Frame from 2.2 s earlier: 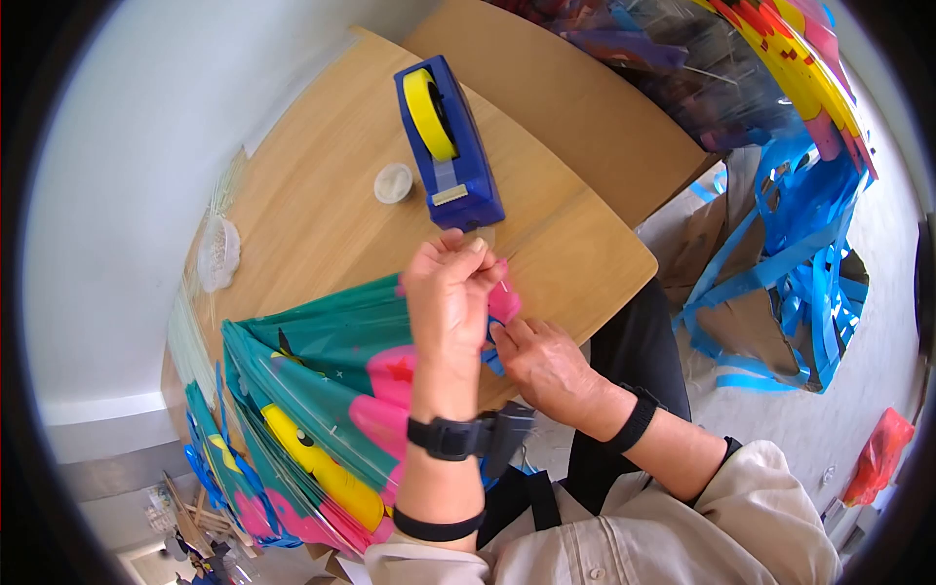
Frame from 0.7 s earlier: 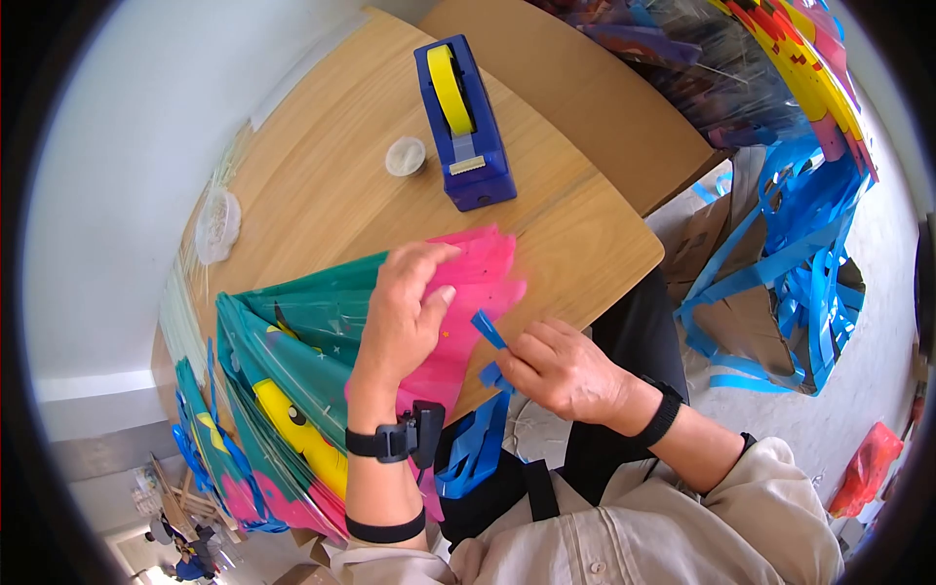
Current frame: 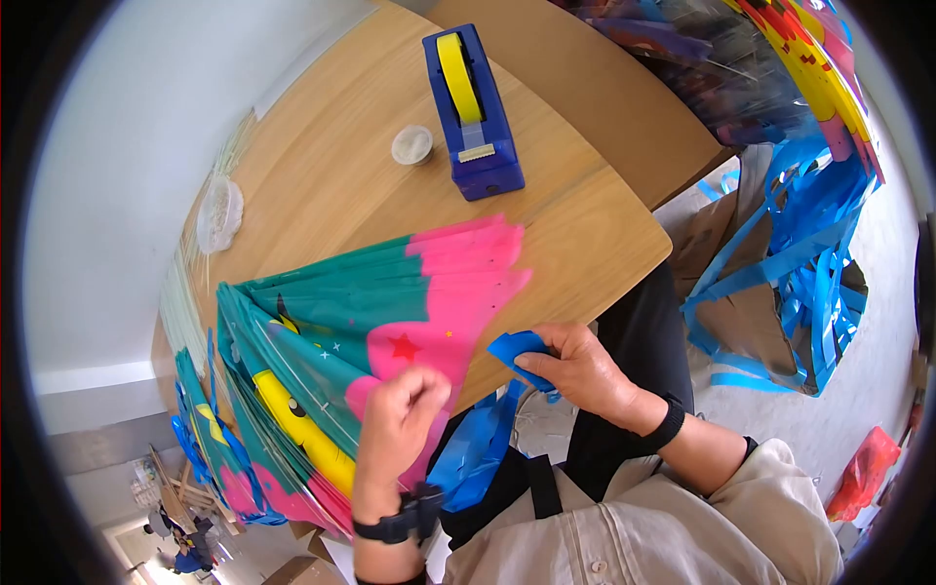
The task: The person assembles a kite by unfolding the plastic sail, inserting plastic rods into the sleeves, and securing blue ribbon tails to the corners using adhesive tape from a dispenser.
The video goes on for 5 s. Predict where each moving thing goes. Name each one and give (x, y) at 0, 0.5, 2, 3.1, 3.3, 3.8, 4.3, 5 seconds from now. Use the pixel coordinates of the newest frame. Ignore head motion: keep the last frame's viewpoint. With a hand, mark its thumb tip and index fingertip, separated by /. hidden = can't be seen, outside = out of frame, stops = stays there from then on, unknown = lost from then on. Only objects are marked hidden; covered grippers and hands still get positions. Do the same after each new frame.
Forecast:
bunch of blue ribbon tails: (521, 352) (528, 333) (534, 339) (504, 324) (501, 325) (499, 326) (498, 331) (496, 311)
left hand: (448, 390)/(444, 392) (503, 331)/(504, 339) (516, 336)/(506, 344) (482, 316)/(477, 311) (482, 319)/(476, 313) (480, 315)/(471, 313) (420, 190)/(409, 173) (460, 139)/(427, 125)
right hand: (517, 359)/(514, 362) (522, 344)/(517, 343) (534, 340)/(524, 338) (532, 342)/(511, 318) (530, 343)/(508, 316) (523, 346)/(509, 312) (522, 339)/(514, 318) (522, 352)/(508, 315)

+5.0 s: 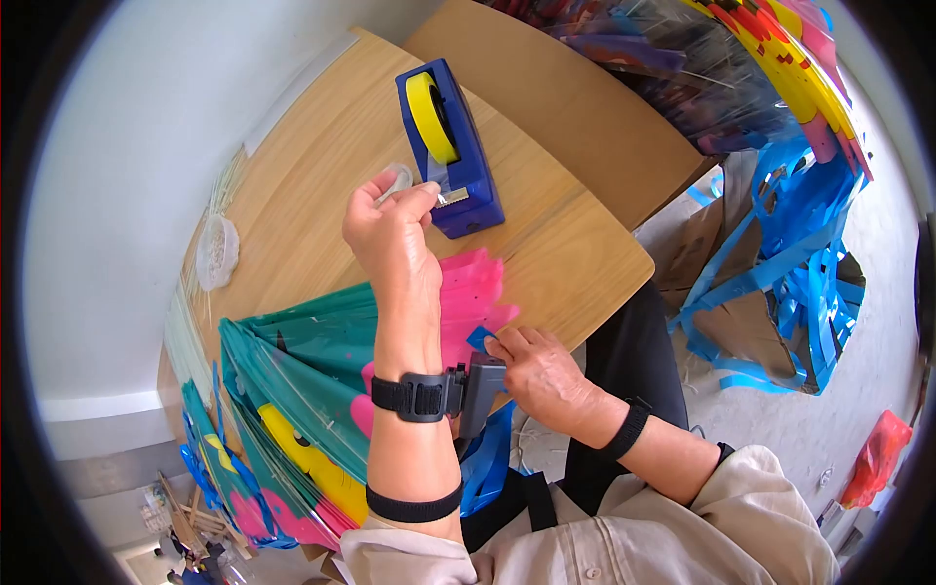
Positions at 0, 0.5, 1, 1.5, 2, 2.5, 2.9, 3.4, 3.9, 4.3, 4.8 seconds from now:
blue tape dispenser with yellow roll: (450, 146) (450, 146) (450, 146) (450, 146) (450, 146) (450, 146) (450, 146) (459, 144) (345, 155) (336, 196) (329, 198)
bunch of blue ribbon tails: (483, 342) (494, 366) (490, 362) (487, 358) stops
green and pink plastic kite sails: (329, 383) (329, 383) (329, 383) (327, 386) (328, 381) (330, 384) (310, 381) stops
left hand: (433, 183)/(403, 169) (450, 223)/(439, 227) (496, 246)/(483, 241) (462, 319)/(476, 300) (472, 318)/(488, 300) (463, 311)/(457, 281) (430, 154)/(364, 125) (466, 143)/(400, 71) (341, 148)/(261, 94) (332, 196)/(275, 153) (386, 182)/(385, 132)

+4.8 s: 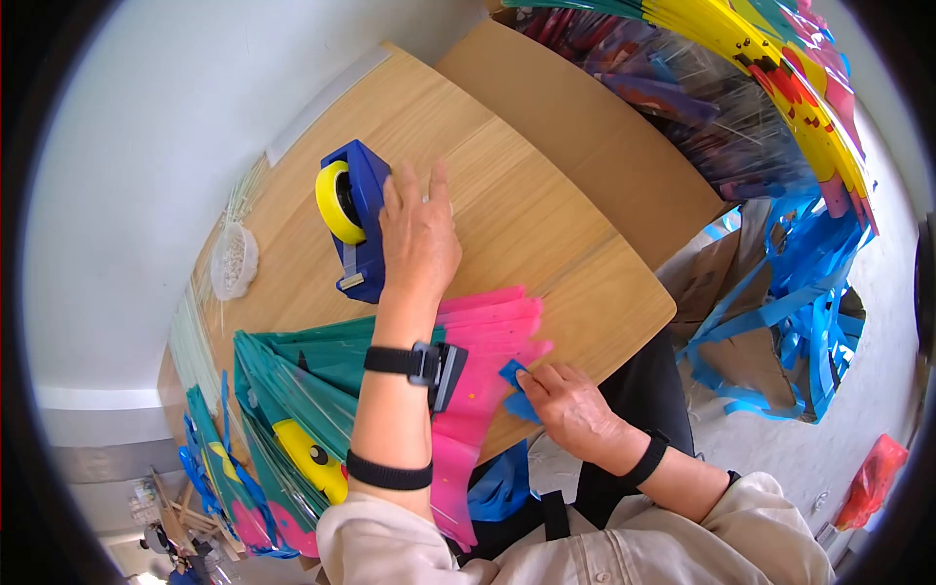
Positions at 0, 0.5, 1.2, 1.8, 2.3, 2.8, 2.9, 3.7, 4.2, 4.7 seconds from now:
bunch of blue ribbon tails: (516, 392) (517, 390) (539, 397) (578, 439) (545, 424) (531, 378) (524, 371) (513, 372) stops
green and pink plastic kite sails: (339, 398) (339, 398) (360, 424) (361, 418) (360, 420) (360, 420) (360, 420) (357, 418) (350, 407) (357, 414)
left hand: (429, 215)/(431, 164) (463, 260)/(469, 211) (458, 364)/(458, 318) (378, 543)/(385, 540) (526, 412)/(520, 417) (508, 355)/(502, 362) (507, 348)/(496, 354) (503, 345)/(484, 354) (406, 438)/(362, 395) (304, 516)/(310, 499)
right hand: (542, 405)/(526, 374) (543, 403)/(525, 373) (552, 401)/(549, 392) (559, 448)/(554, 446) (538, 434)/(536, 431) (534, 382)/(527, 367) (534, 380)/(524, 366) stops

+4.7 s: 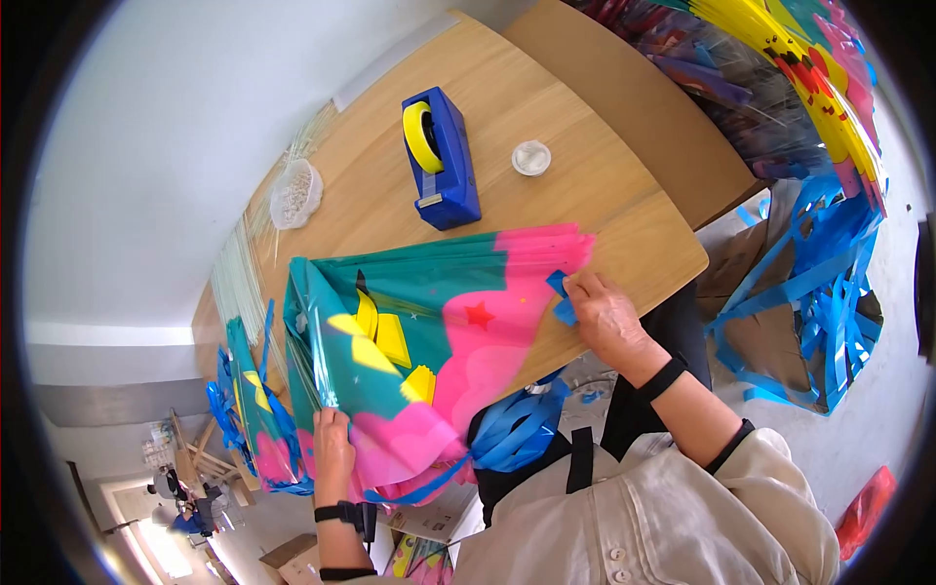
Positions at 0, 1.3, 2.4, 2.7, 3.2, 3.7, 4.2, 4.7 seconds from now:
green and pink plastic kite sails: (402, 344) (411, 324) (408, 315) stops
left hand: (337, 437)/(346, 420) (415, 385)/(402, 357) (517, 239)/(493, 265) (442, 233)/(423, 218) (420, 194)/(392, 176) (418, 197)/(390, 179) (420, 221)/(399, 213) (430, 219)/(423, 221)

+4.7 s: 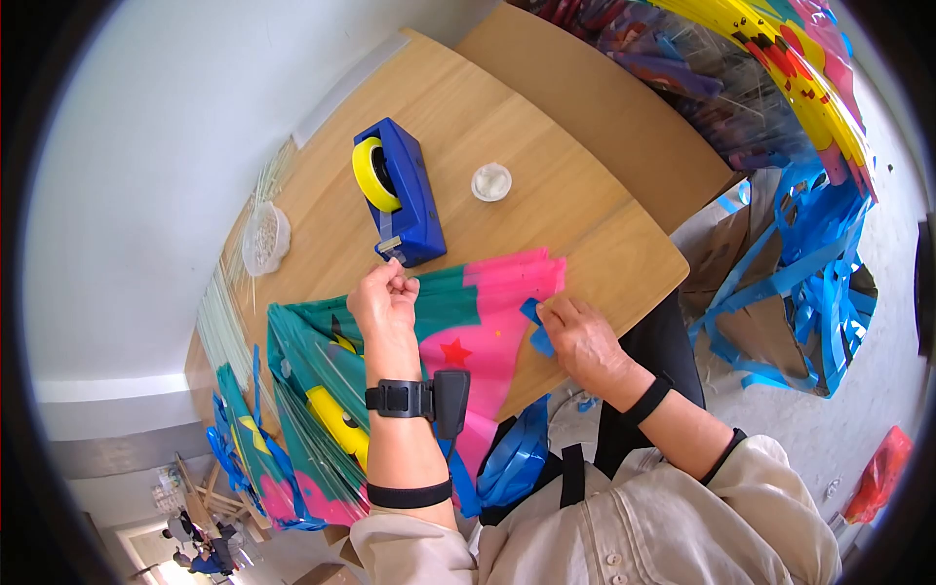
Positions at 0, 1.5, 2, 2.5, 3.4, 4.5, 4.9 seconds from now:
bunch of blue ribbon tails: (537, 328) (541, 334) (539, 328) (539, 374) (556, 347) (544, 321) (542, 321)
green and pink plastic kite sails: (358, 369) (388, 359) (386, 359) (379, 376) (399, 380) (396, 375) (394, 375)
left hand: (393, 260)/(386, 263) (530, 294)/(546, 284) (519, 289)/(518, 256) (482, 332)/(505, 270) (537, 343)/(521, 309) (532, 309)/(510, 282) (532, 307)/(507, 284)
right hand: (553, 332)/(546, 314) (556, 336)/(545, 311) (554, 335)/(546, 315) (558, 392)/(549, 374) (547, 354)/(543, 358) (564, 336)/(549, 312) (562, 336)/(550, 310)

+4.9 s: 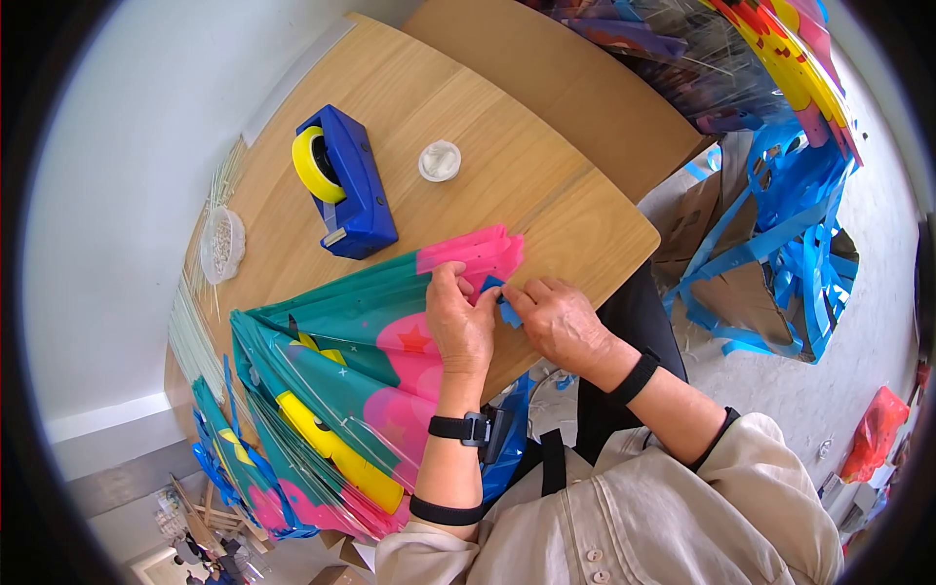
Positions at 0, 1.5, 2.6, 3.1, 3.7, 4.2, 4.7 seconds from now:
bunch of blue ribbon tails: (503, 304) (499, 298) (500, 301) (501, 304) (501, 303) (503, 378) (507, 390)
green and pink plastic kite sails: (354, 374) (359, 355) (343, 369) (338, 368) (340, 365) (335, 381) (340, 387)
left hand: (492, 290)/(463, 268) (322, 227)/(300, 214) (475, 283)/(478, 240) (492, 268)/(505, 257) (476, 266)/(479, 235) (436, 310)/(450, 252) (450, 344)/(449, 280)
right hand: (526, 319)/(511, 292) (525, 316)/(509, 285) (524, 316)/(512, 290) (523, 318)/(513, 288) (523, 318)/(513, 290) (529, 386)/(520, 367) (535, 402)/(521, 384)

